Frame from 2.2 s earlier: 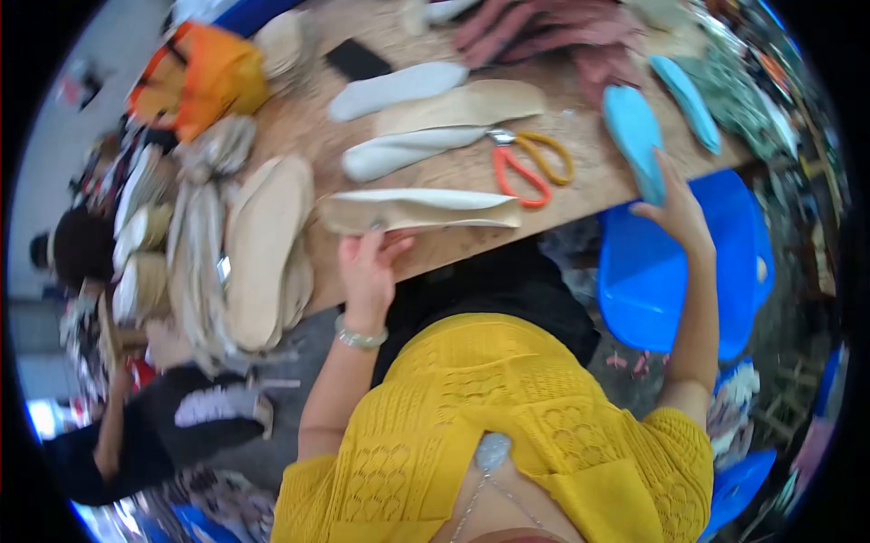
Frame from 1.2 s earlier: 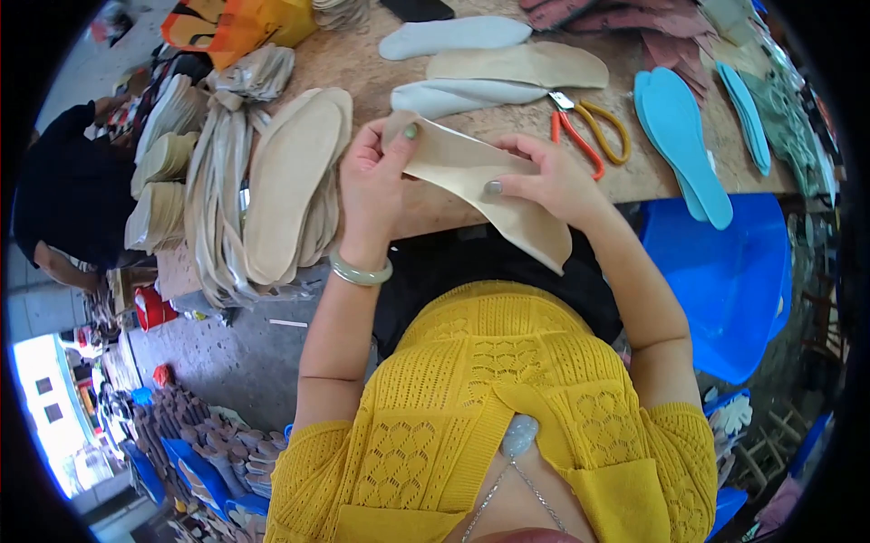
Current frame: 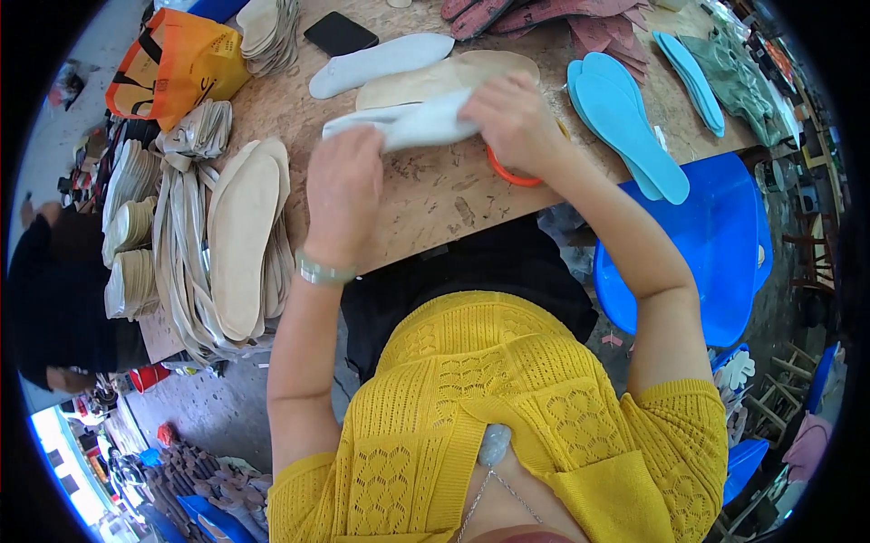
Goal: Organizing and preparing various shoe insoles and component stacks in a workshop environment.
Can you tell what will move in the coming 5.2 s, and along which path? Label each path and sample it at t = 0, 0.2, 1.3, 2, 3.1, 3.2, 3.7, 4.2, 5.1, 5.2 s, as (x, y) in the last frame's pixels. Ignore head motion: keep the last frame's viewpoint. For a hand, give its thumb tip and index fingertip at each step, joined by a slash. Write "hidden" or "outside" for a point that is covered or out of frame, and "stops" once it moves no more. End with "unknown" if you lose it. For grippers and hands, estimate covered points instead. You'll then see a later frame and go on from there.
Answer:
beige insole cover with white backing: (415, 124) (428, 200) (417, 208) (411, 209) (413, 204) (413, 203) (407, 202) (417, 193) (417, 199) (414, 200)
blue foam insole with handwritten backing: (632, 122) (632, 122) (632, 124) (617, 57) (417, 218) (418, 218) (421, 220) (424, 213) (440, 208) (439, 207)
left hand: (375, 156)/(376, 133) (377, 253)/(393, 231) (458, 277)/(468, 228) (465, 274)/(480, 229) (374, 301)/(360, 272) (374, 301)/(360, 272) (375, 299)/(354, 269) (427, 251)/(415, 204) (425, 252)/(435, 214) (423, 251)/(435, 214)
right hand: (485, 120)/(475, 117) (492, 217)/(485, 210) (585, 113)/(588, 77) (709, 57)/(719, 36) (477, 178)/(494, 144) (477, 179)/(494, 145) (480, 179)/(497, 147) (472, 186)/(490, 149) (481, 195)/(487, 155) (483, 197)/(486, 159)

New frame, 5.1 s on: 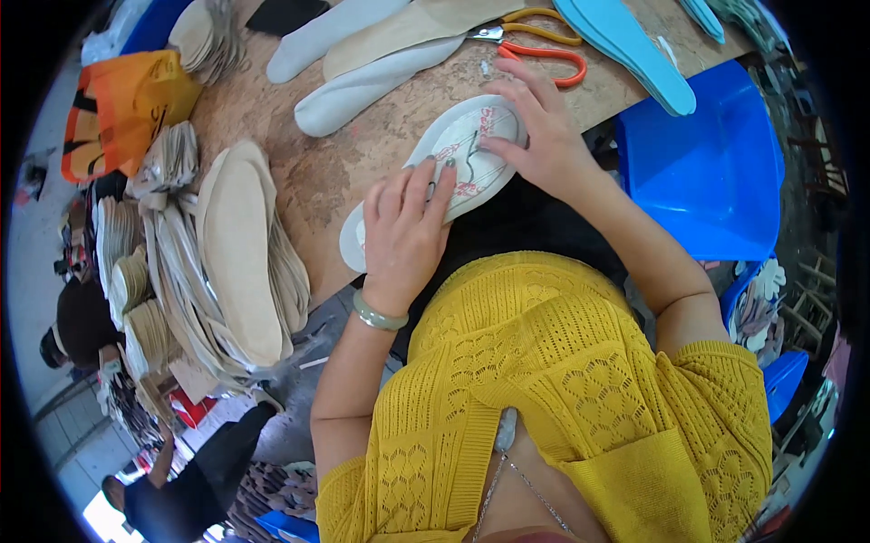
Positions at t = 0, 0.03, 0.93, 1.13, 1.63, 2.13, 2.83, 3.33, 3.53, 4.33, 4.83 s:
beige insole cover with white backing: (423, 160) (419, 162) (419, 110) (308, 112) (320, 134) (332, 124) (375, 178) (482, 259) (488, 256) (450, 239) (436, 242)
blue foam insole with handwritten backing: (455, 166) (455, 165) hidden hidden (411, 112) hidden hidden (450, 282) (456, 274) (409, 257) (402, 265)
scissors with orange and yellow handles: (525, 43) (525, 43) (525, 43) (525, 43) (525, 43) (525, 43) (525, 43) (525, 43) (525, 43) (514, 40) (579, 120)
left hand: (446, 217)/(448, 172) (444, 216)/(448, 173) (367, 192)/(388, 181) (348, 160)/(363, 145) (363, 134)/(379, 120) (400, 140)/(403, 126) (401, 245)/(384, 221) (477, 215)/(477, 180) (477, 203)/(481, 184) (416, 164)/(424, 141) (394, 177)/(404, 149)
right hand: (495, 140)/(493, 94) (498, 143)/(493, 98) outside (436, 77)/(415, 86) (450, 171)/(451, 208) (464, 142)/(460, 150) (483, 138)/(470, 155) (500, 169)/(467, 141) (478, 174)/(445, 146) (551, 50)/(520, 20) (593, 173)/(557, 87)

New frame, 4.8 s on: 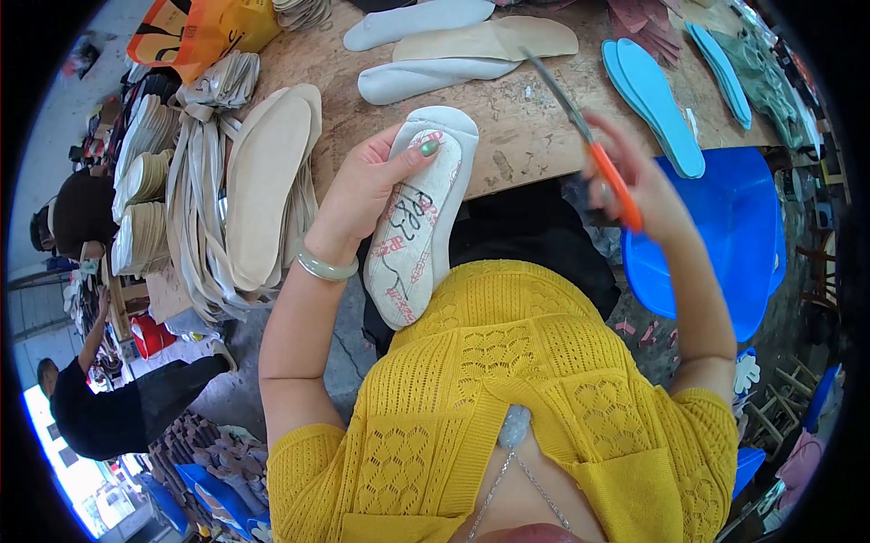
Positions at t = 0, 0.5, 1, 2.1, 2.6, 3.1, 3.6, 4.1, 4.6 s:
beige insole cover with white backing: (446, 217) (462, 225) (448, 234) (433, 261) (471, 257) (490, 247) (435, 188) (439, 142) (437, 148)
blue foam insole with handwritten backing: (411, 228) (427, 226) (416, 226) (420, 241) (463, 234) (498, 227) hidden hidden hidden
scissors with orange and yellow handles: (595, 152) (549, 232) (558, 235) (567, 240) (610, 251) (663, 221) (532, 102) stops
left hand: (430, 149)/(444, 132) (459, 150)/(472, 131) (469, 168)/(477, 155) (499, 206)/(506, 193) (549, 224)/(549, 209) (573, 224)/(570, 212) (502, 269)/(539, 258) (472, 272)/(496, 268) (407, 125)/(414, 114)
right hand: (596, 195)/(585, 121) (518, 277)/(524, 206) (527, 283)/(544, 209) (534, 303)/(549, 215) (559, 292)/(583, 221) (606, 248)/(639, 194) (517, 158)/(523, 179) (475, 149)/(455, 126) (473, 170)/(468, 169)

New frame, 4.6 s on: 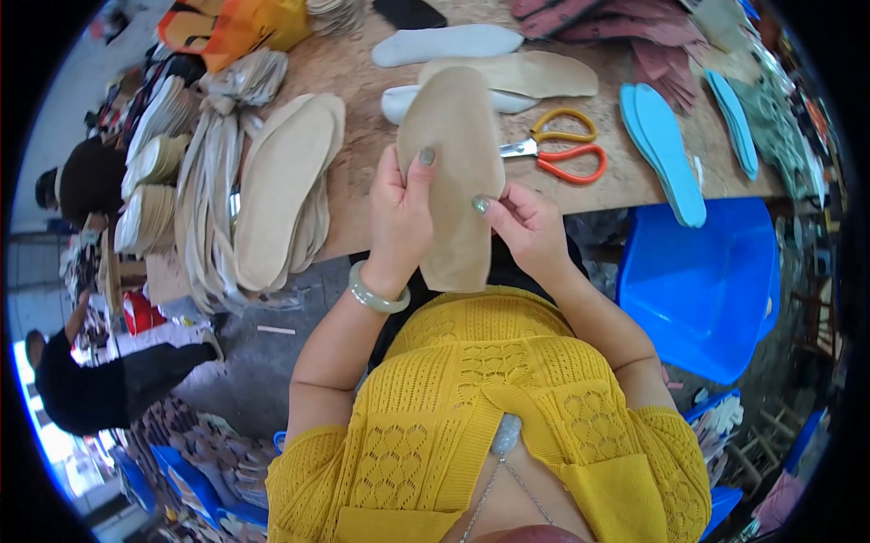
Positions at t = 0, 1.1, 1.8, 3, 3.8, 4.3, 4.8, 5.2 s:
beige insole cover with white backing: (453, 176) (273, 205) stops
beige insole cover with curling edges: (523, 73) (479, 71) (466, 77) (440, 63) (440, 63) (440, 63) (452, 47) (431, 62)
white creased insole cover: (506, 102) (477, 94) (529, 113) (501, 196) (487, 185) (482, 179) (487, 179) (462, 154)
left hand: (428, 152)/(435, 142) (449, 146)/(428, 89) (422, 77)/(434, 76) (457, 191)/(451, 188) (485, 257)/(497, 205) (468, 259)/(487, 212) (458, 133)/(448, 89) (417, 91)/(410, 75)
right hand: (484, 203)/(480, 201) (532, 75)/(519, 63) (553, 97)/(541, 85) (576, 152)/(568, 139) (522, 239)/(526, 188) (521, 231)/(520, 177) (524, 211)/(525, 164) (495, 174)/(482, 141)

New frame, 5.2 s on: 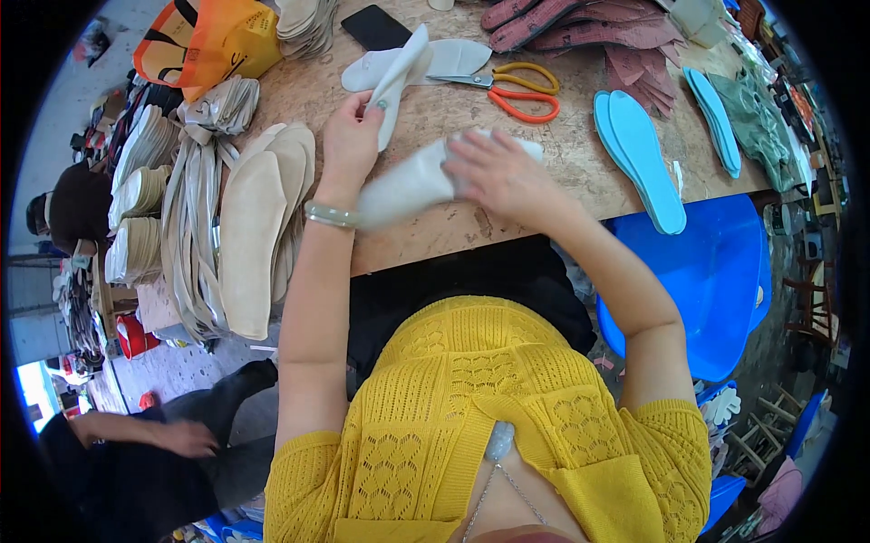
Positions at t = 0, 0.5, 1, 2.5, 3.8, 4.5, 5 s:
beige insole cover with curling edges: (400, 81) (467, 148) (486, 169) (514, 230) (532, 210) (518, 249) (498, 192)
white creased insole cover: (435, 174) (438, 125) stops
left hand: (386, 114)/(379, 97) (434, 220)/(428, 170) (437, 191)/(434, 178) (492, 191)/(514, 183) (502, 185)/(504, 191) (522, 195)/(525, 194) (478, 141)/(494, 135)
right hand: (467, 194)/(453, 161) (485, 115)/(478, 102) (541, 138)/(542, 106) (572, 206)/(537, 211) (566, 190)/(556, 175) (542, 213)/(530, 181) (581, 157)/(515, 160)

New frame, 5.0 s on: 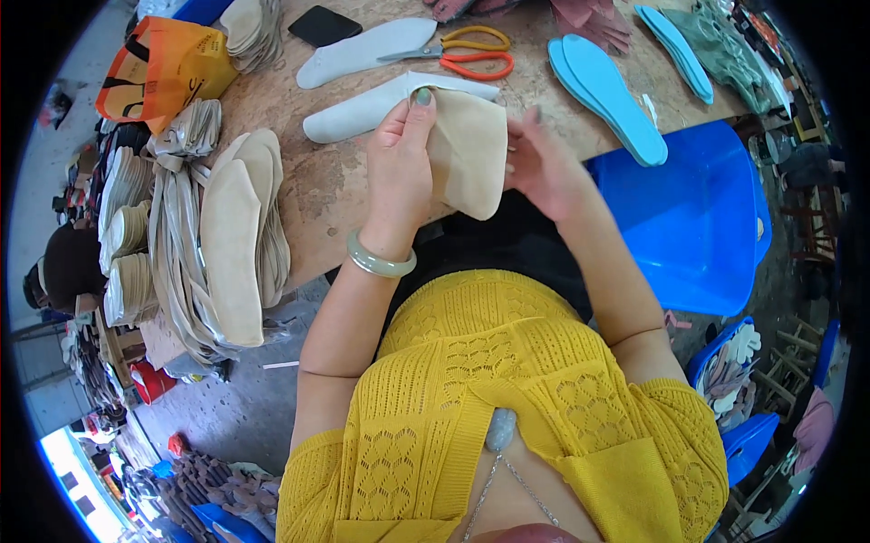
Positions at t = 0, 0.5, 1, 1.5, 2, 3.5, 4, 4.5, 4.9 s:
beige insole cover with curling edges: (466, 152) (481, 147) (492, 160) (484, 165) (441, 84) (463, 171) (449, 172) (440, 177) (440, 177)
blue foam insole with red-printed backing: (612, 98) (612, 98) (612, 98) (612, 98) (612, 98) (591, 80) (584, 61) (486, 252) (562, 164)
left hand: (430, 101)/(446, 94) (435, 109)/(457, 110) (453, 115)/(467, 139) (454, 124)/(463, 141) (400, 103)/(396, 86) (425, 253)/(426, 214) (429, 258)/(407, 193) (459, 250)/(469, 225) (410, 276)/(409, 254)
right hand: (540, 99)/(477, 118) (460, 147)/(446, 126) (485, 167)/(468, 144) (555, 146)/(512, 121) (486, 62)/(474, 54) (588, 88)/(603, 71) (620, 63)/(615, 41) (518, 263)/(503, 227) (633, 164)/(643, 92)

